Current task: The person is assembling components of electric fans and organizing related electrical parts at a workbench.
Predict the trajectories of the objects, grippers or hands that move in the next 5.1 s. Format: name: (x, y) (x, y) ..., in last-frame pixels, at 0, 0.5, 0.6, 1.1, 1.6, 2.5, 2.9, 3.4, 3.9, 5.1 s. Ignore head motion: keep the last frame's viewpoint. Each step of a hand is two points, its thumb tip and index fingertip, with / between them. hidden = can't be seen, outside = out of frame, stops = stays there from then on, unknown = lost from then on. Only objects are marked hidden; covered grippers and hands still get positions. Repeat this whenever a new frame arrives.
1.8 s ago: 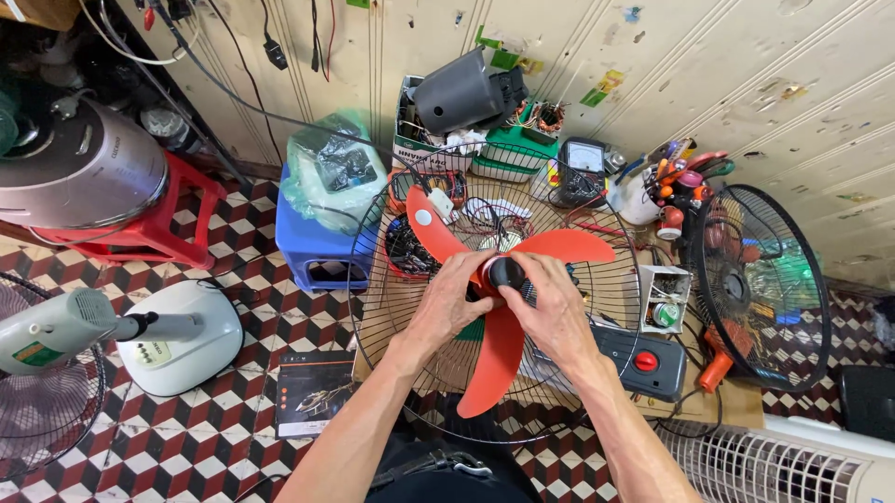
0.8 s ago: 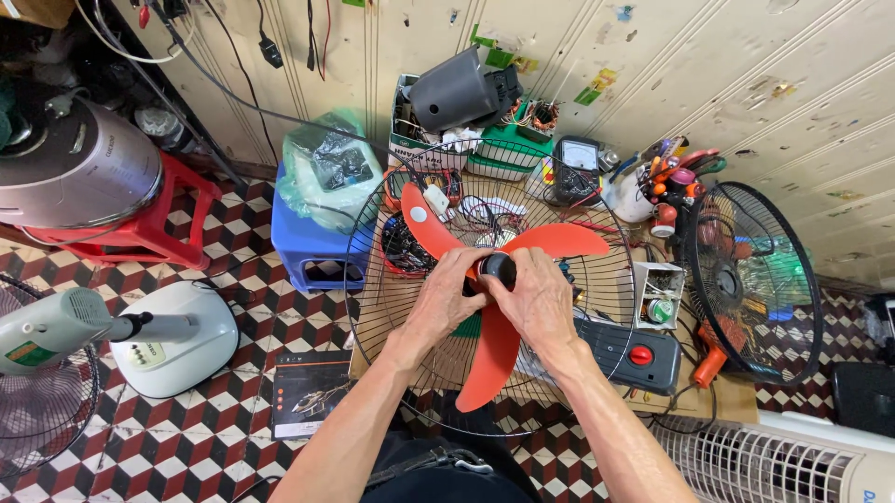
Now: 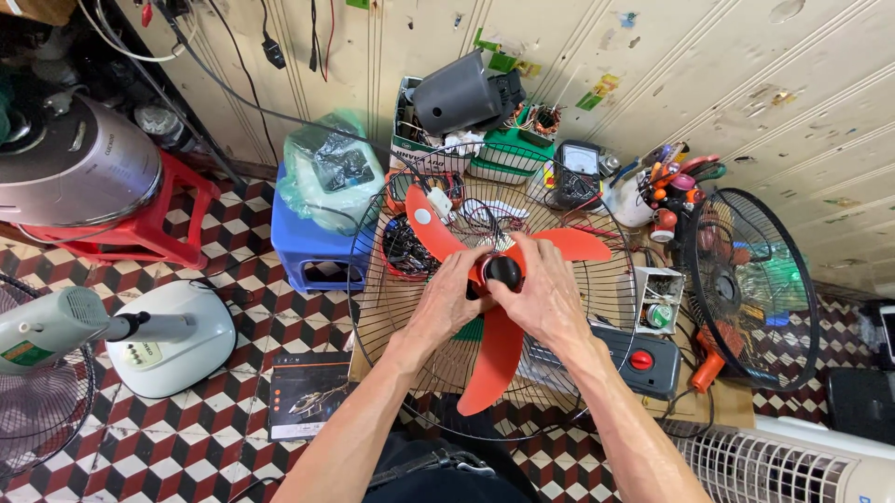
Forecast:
black blade cap nut: (502, 271) (502, 271) (500, 273) (499, 273) (498, 273) (485, 277) (478, 276) (479, 277) (473, 284) (448, 275)
black front fan grille with logo: (747, 288) (747, 288) (747, 288) (747, 288) (747, 288) (747, 288) (747, 288) (747, 288) (747, 288) (752, 242)
fan body with orange blades and rear guard: (495, 284) (496, 285) (496, 285) (495, 285) (495, 286) (488, 288) (489, 287) (486, 287) (482, 292) (462, 291)
left hand: (496, 302)/(488, 248) (497, 304)/(489, 245) (492, 304)/(485, 246) (499, 307)/(485, 236) (491, 306)/(486, 233) (495, 306)/(492, 238) (495, 308)/(490, 235) (496, 303)/(490, 236) (496, 316)/(492, 244) (338, 268)/(299, 259)
right hand: (494, 284)/(518, 233) (495, 277)/(518, 231) (500, 293)/(502, 234) (505, 275)/(527, 240) (496, 283)/(517, 262) (512, 297)/(515, 267) (501, 295)/(513, 274) (500, 287)/(519, 274) (502, 304)/(509, 285) (739, 277)/(753, 268)

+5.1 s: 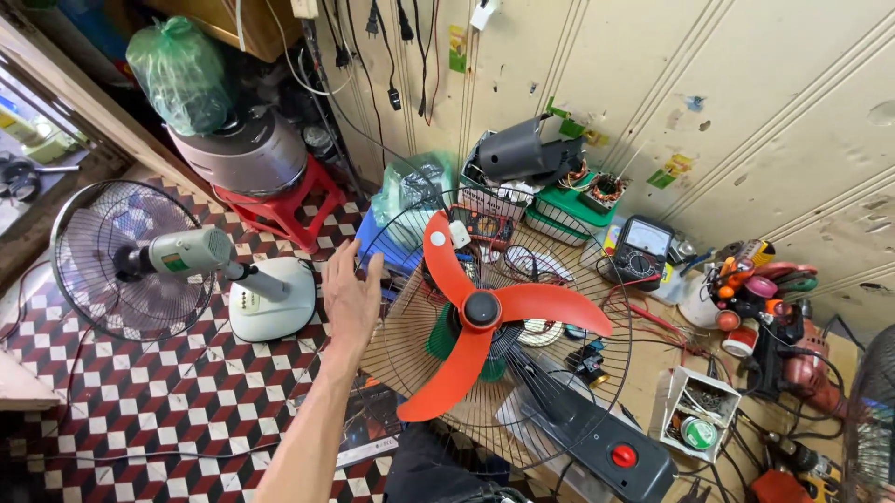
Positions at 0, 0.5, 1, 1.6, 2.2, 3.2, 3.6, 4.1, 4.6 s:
black front fan grille with logo: (874, 412) hidden hidden (432, 306) (459, 312) (474, 308) (472, 302) (483, 301) (469, 296)
white plug on dark cord: (459, 233) (423, 101) hidden hidden hidden hidden hidden hidden hidden
left hand: (379, 259)/(356, 244) (340, 85)/(364, 91) (324, 184)/(356, 180) (306, 377)/(297, 375) (339, 380)/(327, 376) (335, 379)/(346, 376) (343, 383)/(355, 374) (359, 403)/(387, 378) (345, 409)/(376, 384)

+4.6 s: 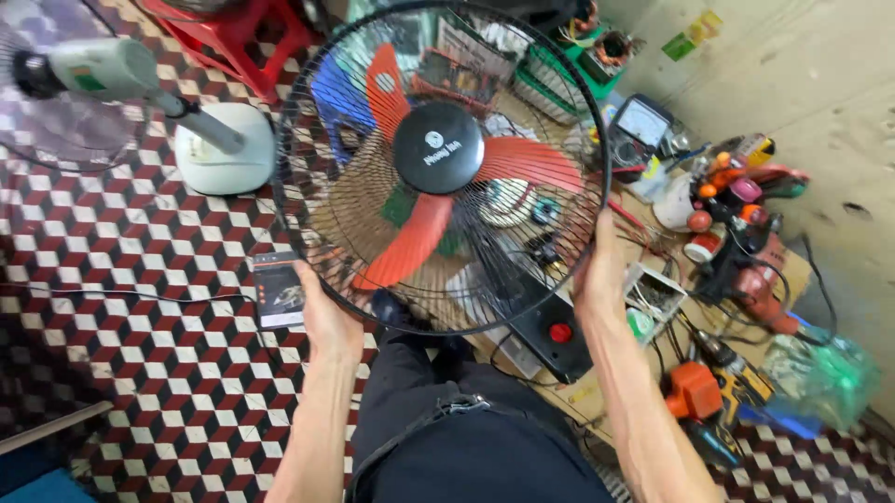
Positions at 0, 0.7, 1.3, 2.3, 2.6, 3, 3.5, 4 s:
black front fan grille with logo: (441, 158) (437, 182) (446, 189) (465, 177) (452, 157) (447, 165) (451, 168) (452, 173)
fan body with orange blades and rear guard: (450, 193) (431, 183) (437, 175) (461, 193) (443, 175) (435, 177) stops
left hand: (297, 265)/(334, 246) (284, 60)/(307, 76) (319, 62)/(342, 74) (289, 190)/(322, 186) (277, 184)/(310, 185) (276, 100)/(299, 121) (281, 94)/(297, 119) (282, 91)/(291, 107)
right hand: (610, 223)/(587, 226) (580, 265)/(580, 256) (584, 287)/(575, 284) (594, 301)/(557, 279) (572, 289)/(562, 280) (564, 290)/(565, 283) (567, 295)/(574, 291) (574, 282)/(569, 278)

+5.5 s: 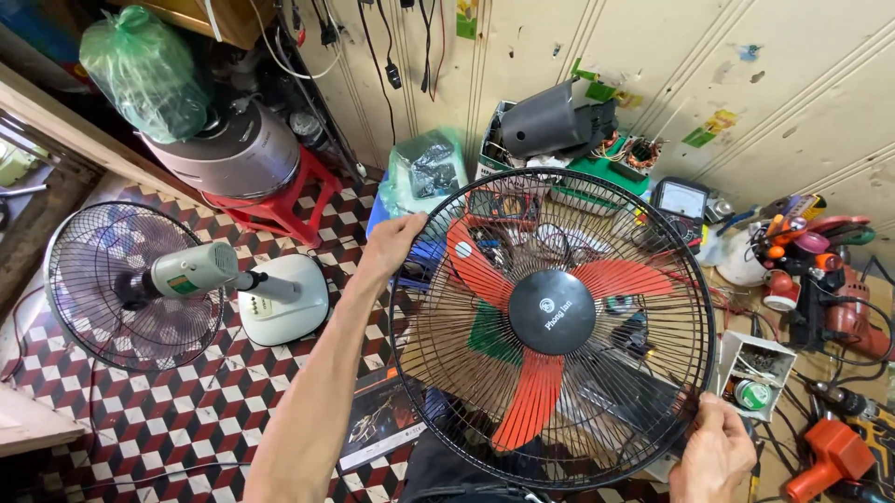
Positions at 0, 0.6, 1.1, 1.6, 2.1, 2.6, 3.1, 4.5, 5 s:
left hand: (418, 217)/(419, 226) (427, 212)/(430, 231) (417, 205)/(433, 222) (429, 208)/(432, 217) (430, 208)/(436, 217) (433, 209)/(438, 220) (435, 212)/(437, 227) (565, 175)/(555, 187) (572, 179)/(553, 189)
right hand: (706, 400)/(702, 396) (714, 396)/(707, 396) (713, 395)/(705, 398) (722, 388)/(712, 398) (731, 385)/(727, 390) (713, 395)/(708, 396) (720, 387)/(709, 391) (725, 398)/(698, 400) (730, 397)/(704, 401)

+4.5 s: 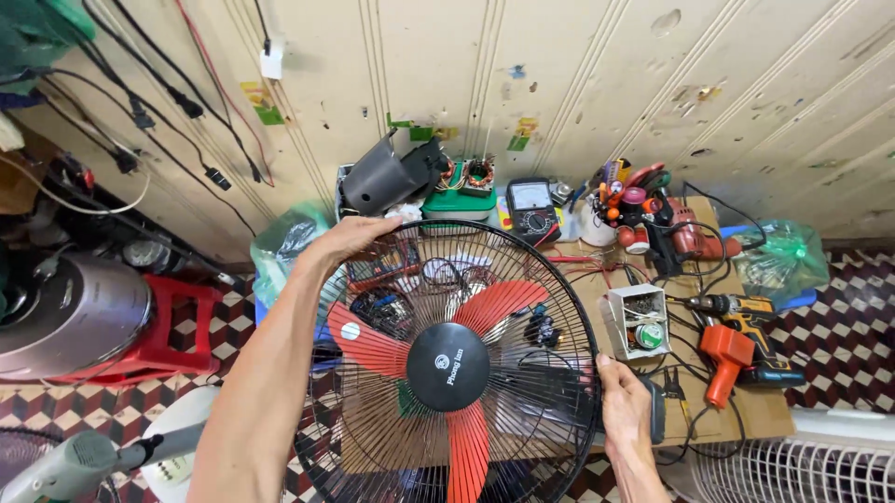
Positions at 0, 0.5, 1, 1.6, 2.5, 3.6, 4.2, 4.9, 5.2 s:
black front fan grille with logo: (447, 366) (449, 369) (449, 380) (443, 376) (450, 358) (448, 358) (449, 360) (438, 357) (437, 349)
fan body with orange blades and rear guard: (454, 372) (458, 374) (458, 384) (456, 376) (465, 381) (466, 380) (469, 383) (460, 380) (458, 372)
left hand: (395, 220)/(396, 231) (404, 220)/(396, 233) (406, 223)/(401, 246) (372, 230)/(381, 247) outside/(380, 490) outside outside/(329, 492) (309, 493)/(334, 497) (310, 490)/(329, 479)
right hand: (604, 357)/(587, 367) (606, 354)/(591, 366) (568, 274)/(548, 292) (612, 371)/(572, 363) (614, 372)/(569, 368) (598, 373)/(560, 357) (594, 388)/(561, 378) (590, 405)/(569, 419) (587, 397)/(568, 402)

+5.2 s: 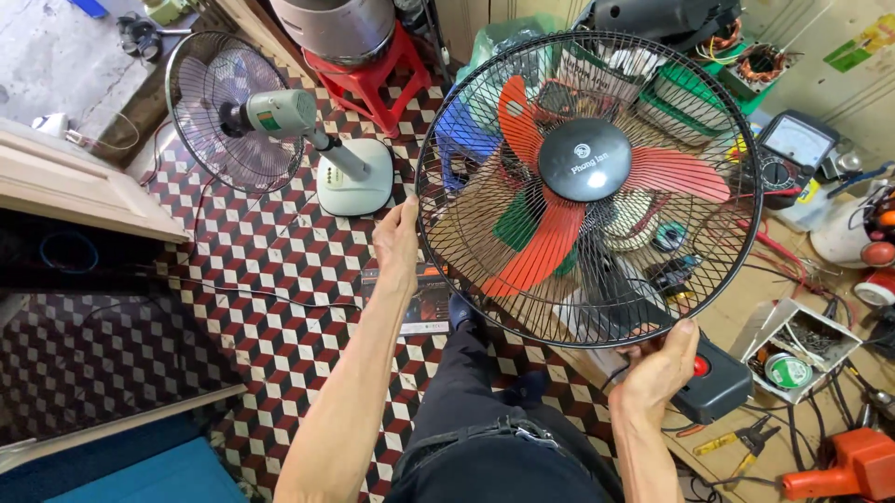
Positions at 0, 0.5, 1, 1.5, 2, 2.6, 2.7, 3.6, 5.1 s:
black front fan grille with logo: (586, 173) (581, 177) (583, 173) (576, 174) (584, 182) (564, 211) (566, 208) (556, 222) (571, 195)
fan body with orange blades and rear guard: (586, 208) (581, 211) (583, 207) (582, 210) (587, 216) (567, 225) (568, 220) (563, 226) (588, 209)
left hand: (411, 202)/(425, 212) (406, 211)/(425, 209) (408, 218)/(427, 216) (504, 330)/(493, 286) (522, 354)/(526, 328) (411, 95)/(429, 111) (448, 72)/(472, 99) (465, 83)/(489, 120) unknown
right hand: (690, 324)/(664, 316) (678, 329)/(643, 323) (679, 330)/(658, 311) (694, 330)/(651, 304) (708, 342)/(668, 310) (710, 363)/(662, 330) (699, 368)/(657, 333) (749, 300)/(697, 291) (651, 292)/(713, 298)

